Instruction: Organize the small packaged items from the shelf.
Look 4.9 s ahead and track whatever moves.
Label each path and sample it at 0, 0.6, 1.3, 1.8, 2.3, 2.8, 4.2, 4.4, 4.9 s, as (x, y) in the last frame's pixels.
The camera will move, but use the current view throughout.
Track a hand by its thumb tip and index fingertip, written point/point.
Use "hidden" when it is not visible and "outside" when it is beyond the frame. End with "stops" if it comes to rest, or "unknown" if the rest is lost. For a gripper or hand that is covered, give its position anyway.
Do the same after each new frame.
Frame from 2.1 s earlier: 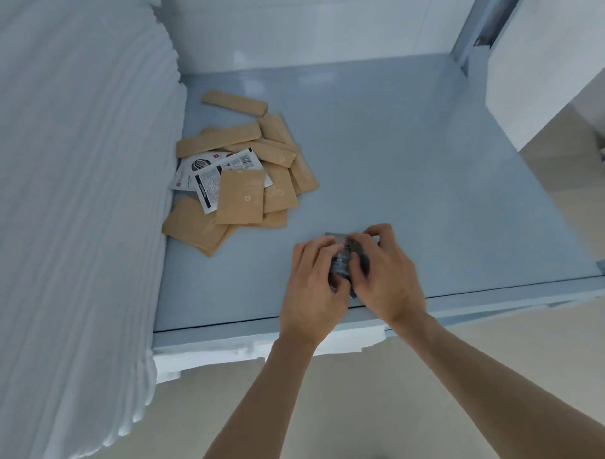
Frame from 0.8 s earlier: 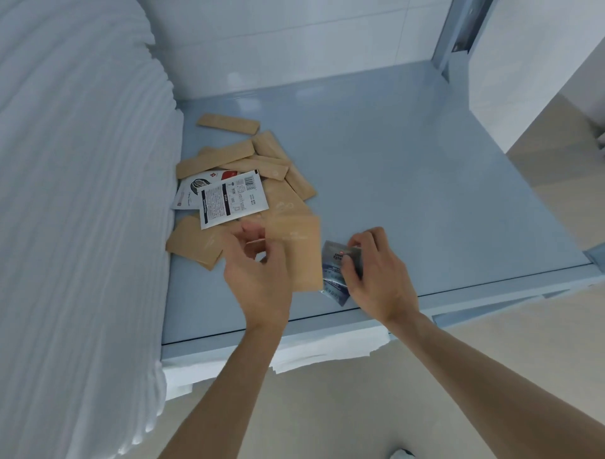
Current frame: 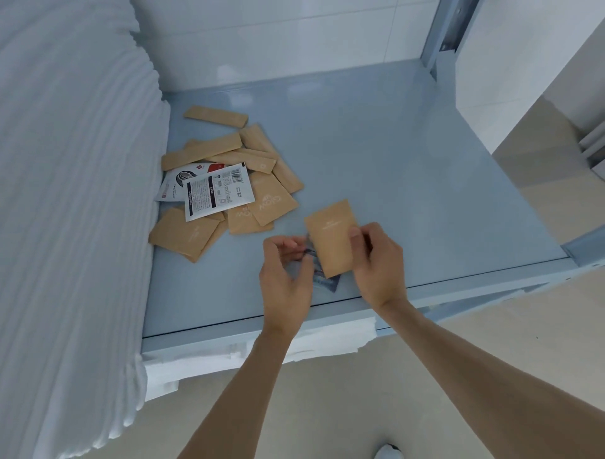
small rectangular kraft packet: (335, 238) (397, 255) stops
white and red coffee packet: (218, 191) (218, 191) (213, 193) (259, 196) (257, 240) (223, 246) (225, 246) (219, 248) (219, 248)
large rectangular kraft packet: (268, 198) (268, 198) (283, 227) (296, 254) (312, 214) (301, 198) (406, 257) (402, 254) (491, 219)
left hand: (307, 256)/(298, 246) (343, 267)/(332, 253) (269, 249)/(275, 267) (252, 239)/(261, 253) (248, 242)/(245, 241) (214, 242)/(201, 247) (272, 260)/(265, 248) (269, 258)/(261, 244) (270, 258)/(261, 241)
right hand: (354, 228)/(356, 247) (418, 250)/(432, 251) (232, 208)/(211, 160) (283, 189)/(275, 194) (299, 247)/(305, 216) (289, 227)/(308, 189) (420, 270)/(399, 247) (385, 265)/(413, 221) (457, 231)/(499, 197)

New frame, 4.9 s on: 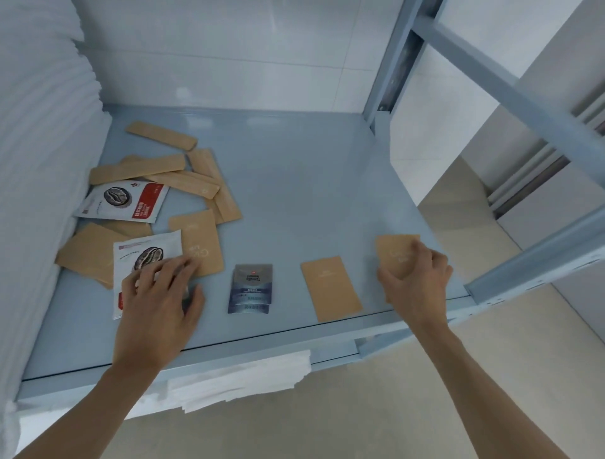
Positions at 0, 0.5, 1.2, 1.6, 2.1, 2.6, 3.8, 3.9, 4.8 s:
white and red coffee packet: (147, 273) (147, 273) (147, 273) (147, 273) (147, 273) (147, 273) (128, 286) (124, 286) (143, 288)
large rectangular kraft packet: (400, 260) (393, 278) stops
large rectangular kraft packet: (198, 242) (198, 242) (244, 239) (360, 259) (395, 274) (400, 273) stops
small rectangular kraft packet: (90, 253) (90, 253) (90, 253) (90, 253) (90, 253) (90, 253) (170, 215) (176, 239) (334, 285)
left hand: (197, 287)/(190, 268) (194, 287)/(195, 271) (182, 287)/(181, 274) (186, 286)/(178, 274) (181, 289)/(175, 277) (177, 285)/(169, 265) (137, 279)/(139, 273) (129, 268)/(138, 263) (238, 277)/(232, 276)
right hand: (379, 268)/(414, 240) (357, 270)/(375, 246) (261, 249)/(254, 253) (386, 268)/(383, 255) (422, 283)/(424, 269) (217, 244)/(215, 227) (188, 211)/(180, 215) (192, 234)/(184, 247) (344, 277)/(344, 244)

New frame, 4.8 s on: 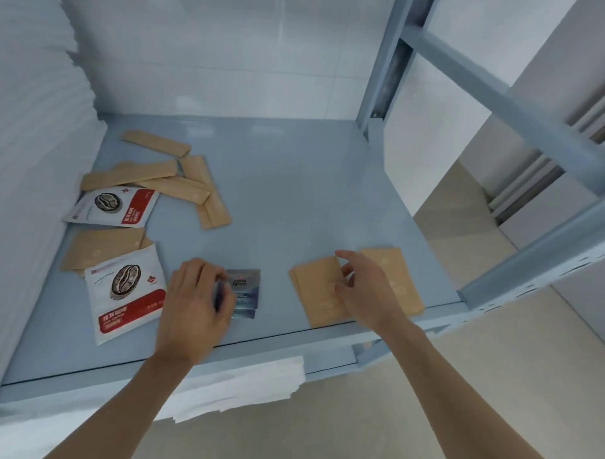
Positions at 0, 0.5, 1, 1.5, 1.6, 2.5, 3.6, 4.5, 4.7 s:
white and red coffee packet: (127, 292) (111, 292) (117, 301) (120, 301) (123, 300) (123, 306) (96, 316) (164, 318) (156, 316)
small rectangular kraft packet: (102, 247) (102, 247) (93, 249) (165, 229) (194, 245) (316, 294) (301, 296) hidden hidden
small rectangular kraft packet: (142, 245) (142, 245) (142, 245) (142, 245) (142, 245) (142, 245) (122, 244) (325, 289) (325, 288)
left hand: (224, 281)/(219, 281) (158, 270)/(157, 260) (98, 293)/(108, 295) (125, 288)/(123, 283) (132, 289)/(126, 289) (155, 295)/(146, 288) (138, 299)/(138, 291) (196, 295)/(168, 281) (187, 294)/(160, 277)
right hand: (333, 282)/(334, 249) (241, 246)/(235, 231) (98, 251)/(127, 229) (187, 224)/(177, 222) (226, 240)/(219, 250) (326, 274)/(325, 268) (138, 241)/(150, 234) (330, 318)/(334, 302) (316, 316)/(326, 298)

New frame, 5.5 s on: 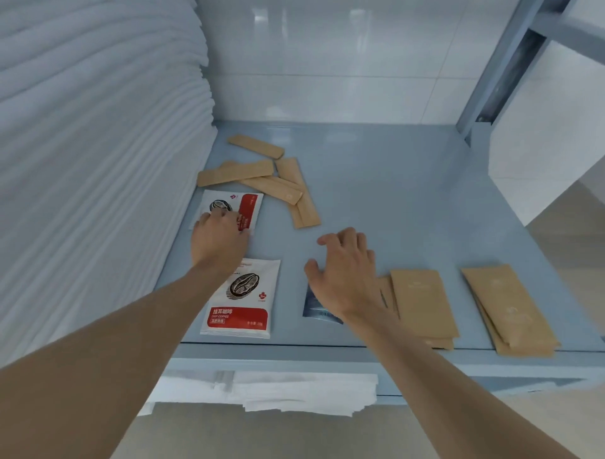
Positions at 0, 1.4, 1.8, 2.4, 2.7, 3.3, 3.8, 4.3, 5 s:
white and red coffee packet: (228, 212) (244, 289) (242, 301) (241, 296) (235, 303) stops
bunch of long kraft sleeves: (291, 191) (291, 191) (291, 191) (286, 186) (286, 191) (292, 206) (306, 202) (356, 281) (356, 275)
left hand: (238, 226)/(230, 218) (216, 267)/(216, 271) (226, 281)/(221, 284) (245, 251)/(245, 248) (238, 247)/(239, 253) (210, 230)/(226, 241) (274, 204)/(286, 240) (403, 270)/(398, 233) (403, 213)/(412, 259)
right hand: (312, 256)/(322, 236) (263, 255)/(262, 241) (252, 269)/(248, 258) (294, 219)/(291, 193) (282, 214)/(288, 205) (317, 238)/(308, 240) (316, 206)/(327, 223) (532, 371)/(465, 301) (384, 351)/(367, 354)

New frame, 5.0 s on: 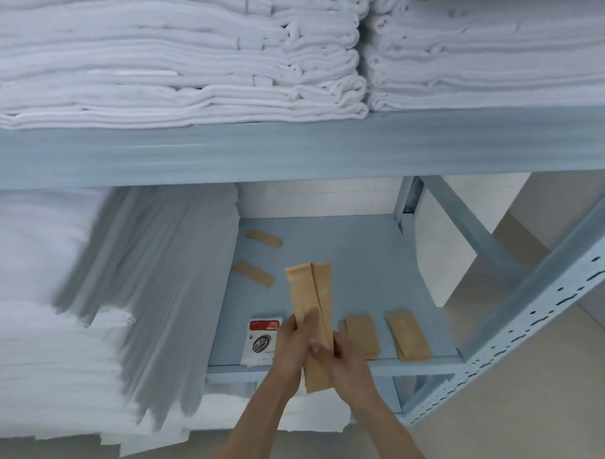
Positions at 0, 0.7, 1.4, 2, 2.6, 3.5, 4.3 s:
bunch of long kraft sleeves: (314, 325) (328, 292) (338, 281) stops
narrow kraft sleeve: (264, 238) (264, 238) (264, 238) (264, 238) (264, 238) (264, 238) (274, 252)
left hand: (316, 310)/(323, 321) (331, 297)/(322, 288) (340, 299)/(336, 293) (304, 293)/(308, 286) (241, 313)/(251, 304) (268, 275)/(258, 268) (265, 274)/(251, 263)
right hand: (313, 345)/(309, 346) (336, 300)/(336, 304) (344, 295)/(342, 290) (338, 279)/(338, 280) (291, 303)/(285, 306) (286, 269)/(284, 262) (281, 259)/(283, 253)

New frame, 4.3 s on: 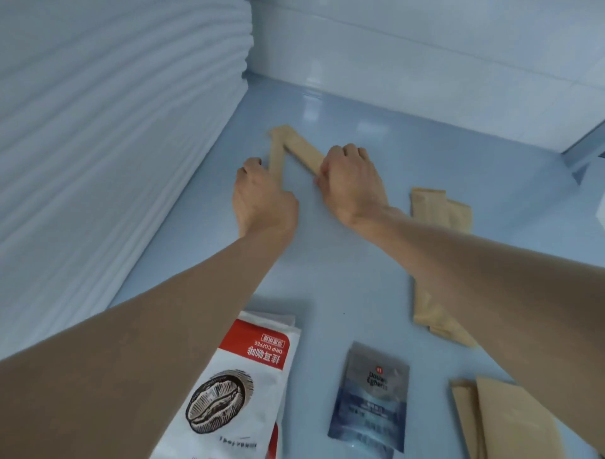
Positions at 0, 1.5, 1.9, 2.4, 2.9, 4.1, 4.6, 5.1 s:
narrow kraft sleeve: (275, 164) hidden outside (340, 237) (343, 245) hidden hidden hidden
narrow kraft sleeve: (307, 153) hidden outside (340, 235) (342, 244) hidden hidden hidden
right hand: (322, 171)/(330, 159) outside outside (341, 258)/(352, 241) (355, 264)/(362, 255) unknown

